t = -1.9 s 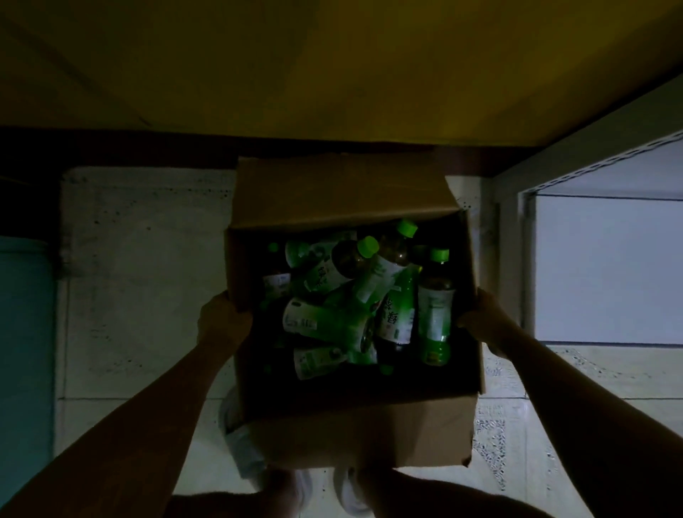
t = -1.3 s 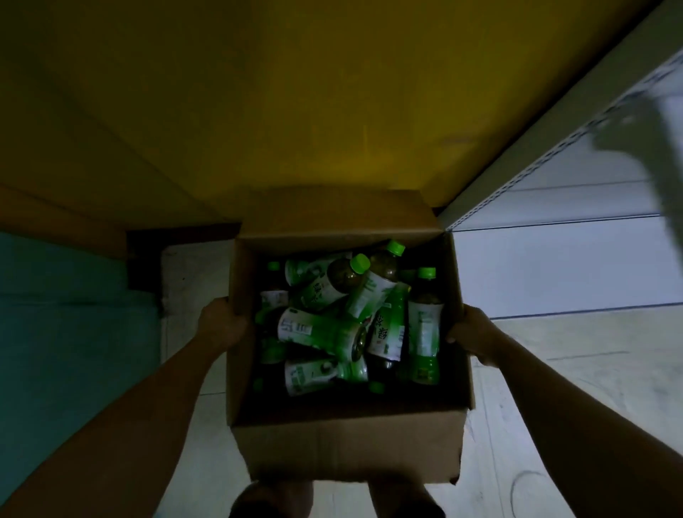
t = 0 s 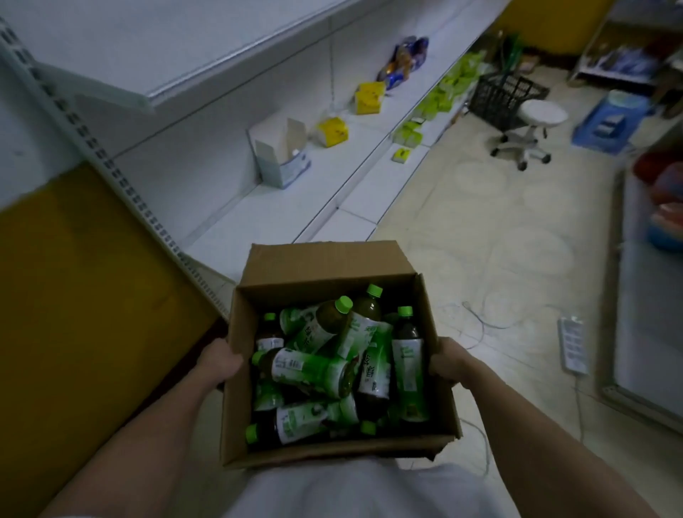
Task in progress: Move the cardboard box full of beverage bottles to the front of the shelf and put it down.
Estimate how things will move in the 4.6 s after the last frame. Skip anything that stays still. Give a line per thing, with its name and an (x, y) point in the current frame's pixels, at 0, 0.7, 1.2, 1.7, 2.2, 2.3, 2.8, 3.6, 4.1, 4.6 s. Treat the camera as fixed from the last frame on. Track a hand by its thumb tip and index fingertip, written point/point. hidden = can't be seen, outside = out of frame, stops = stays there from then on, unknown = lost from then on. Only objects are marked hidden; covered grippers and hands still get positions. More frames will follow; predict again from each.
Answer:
open cardboard box: (336, 361) (455, 232) (500, 188) (535, 141) (535, 114) (533, 111) (536, 78) (507, 53) (492, 53) (510, 58)
left hand: (236, 362)/(236, 369) (390, 207)/(387, 210) (450, 156)/(445, 161) (492, 117)/(489, 120) (499, 93)/(498, 96) (499, 89)/(498, 93) (516, 63)/(514, 67) (496, 45)/(501, 44) (492, 43)/(490, 48) (522, 44)/(520, 50)
right hand: (432, 366)/(423, 361) (534, 233)/(529, 230) (569, 188)/(566, 187) (600, 126)/(593, 130) (593, 96)/(586, 101) (589, 92)/(583, 97) (585, 53)/(579, 58) (540, 20)/(534, 24) (517, 22)/(514, 27) (521, 31)/(524, 27)

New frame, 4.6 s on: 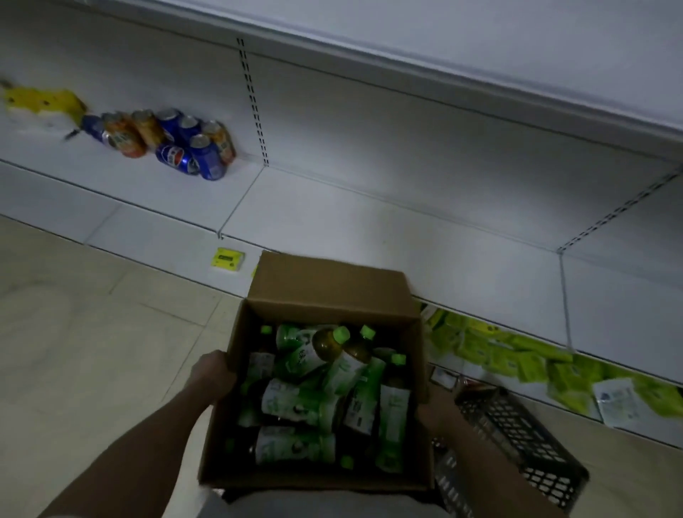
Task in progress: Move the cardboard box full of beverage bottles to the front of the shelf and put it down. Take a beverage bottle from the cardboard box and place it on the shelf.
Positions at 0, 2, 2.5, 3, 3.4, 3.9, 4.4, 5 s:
open cardboard box: (322, 387) (333, 387) (335, 380) stops
green tea bottle: (293, 403) (293, 403) (293, 403) (293, 403) (293, 403) (306, 368) (308, 344) (294, 367)
left hand: (230, 375)/(225, 373) (296, 356)/(292, 353) (319, 384)/(314, 376) (312, 407)/(308, 397) (315, 400)/(311, 401) (325, 370)/(315, 375) (319, 358)/(302, 346) (315, 360)/(305, 346)

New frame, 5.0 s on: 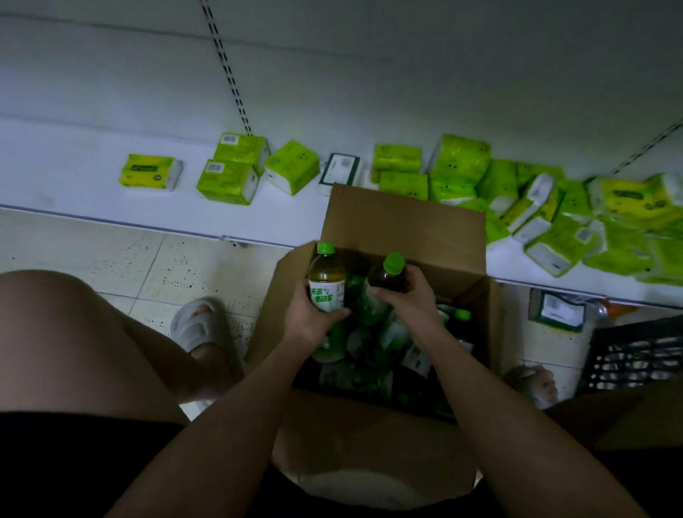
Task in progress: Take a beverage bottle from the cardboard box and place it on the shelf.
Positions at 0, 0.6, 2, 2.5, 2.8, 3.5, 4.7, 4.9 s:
green tea bottle: (327, 299) (342, 246) outside outside outside outside outside outside
green tea bottle: (379, 294) (427, 258) outside outside outside outside outside outside
left hand: (350, 312)/(322, 287) (373, 252)/(332, 215) unknown
right hand: (371, 291)/(390, 268) (470, 220)/(443, 212) unknown

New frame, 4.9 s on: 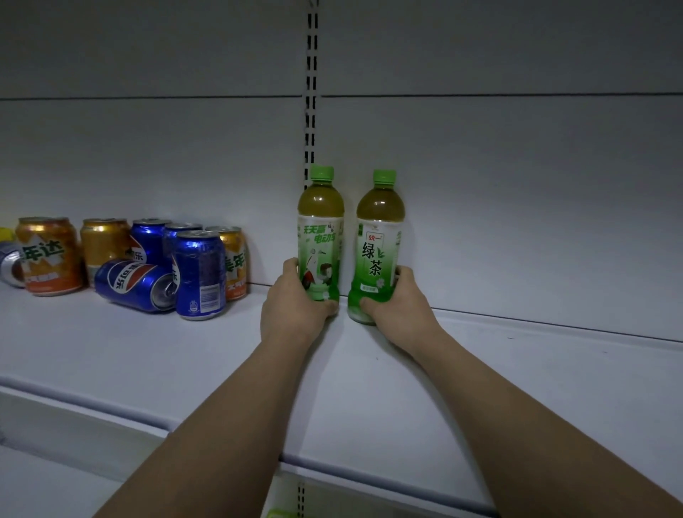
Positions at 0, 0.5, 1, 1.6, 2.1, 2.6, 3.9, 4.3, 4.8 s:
left hand: (340, 301)/(305, 263) (345, 298)/(302, 269) (457, 429)/(420, 414) outside outside outside outside outside outside
right hand: (363, 301)/(382, 273) (370, 300)/(396, 287) (507, 426)/(513, 435) outside outside unknown

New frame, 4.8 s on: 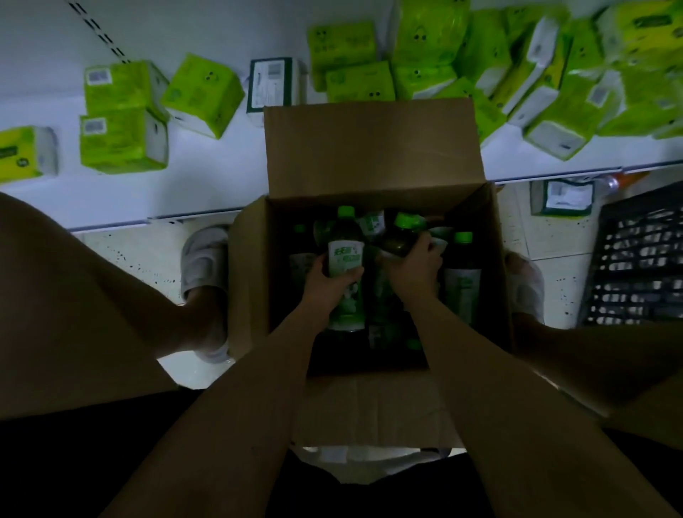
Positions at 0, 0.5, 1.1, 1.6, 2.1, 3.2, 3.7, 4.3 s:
green tea bottle: (346, 269) (323, 282) (296, 221) hidden hidden hidden hidden hidden
green tea bottle: (393, 260) (390, 285) (403, 227) hidden hidden hidden hidden hidden
left hand: (361, 267)/(337, 256) (341, 287)/(312, 261) (315, 236)/(308, 195) unknown
right hand: (378, 253)/(414, 236) (378, 286)/(413, 263) (376, 219)/(411, 179) unknown

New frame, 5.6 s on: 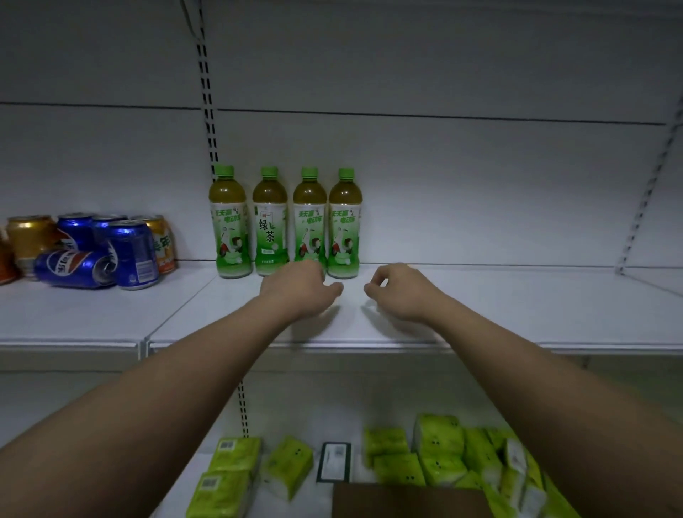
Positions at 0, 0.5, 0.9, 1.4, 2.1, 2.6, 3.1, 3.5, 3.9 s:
left hand: (344, 280)/(321, 281) (414, 452)/(401, 449) outside outside outside outside outside outside outside
right hand: (366, 282)/(371, 292) (417, 461)/(435, 485) outside outside outside outside outside outside outside

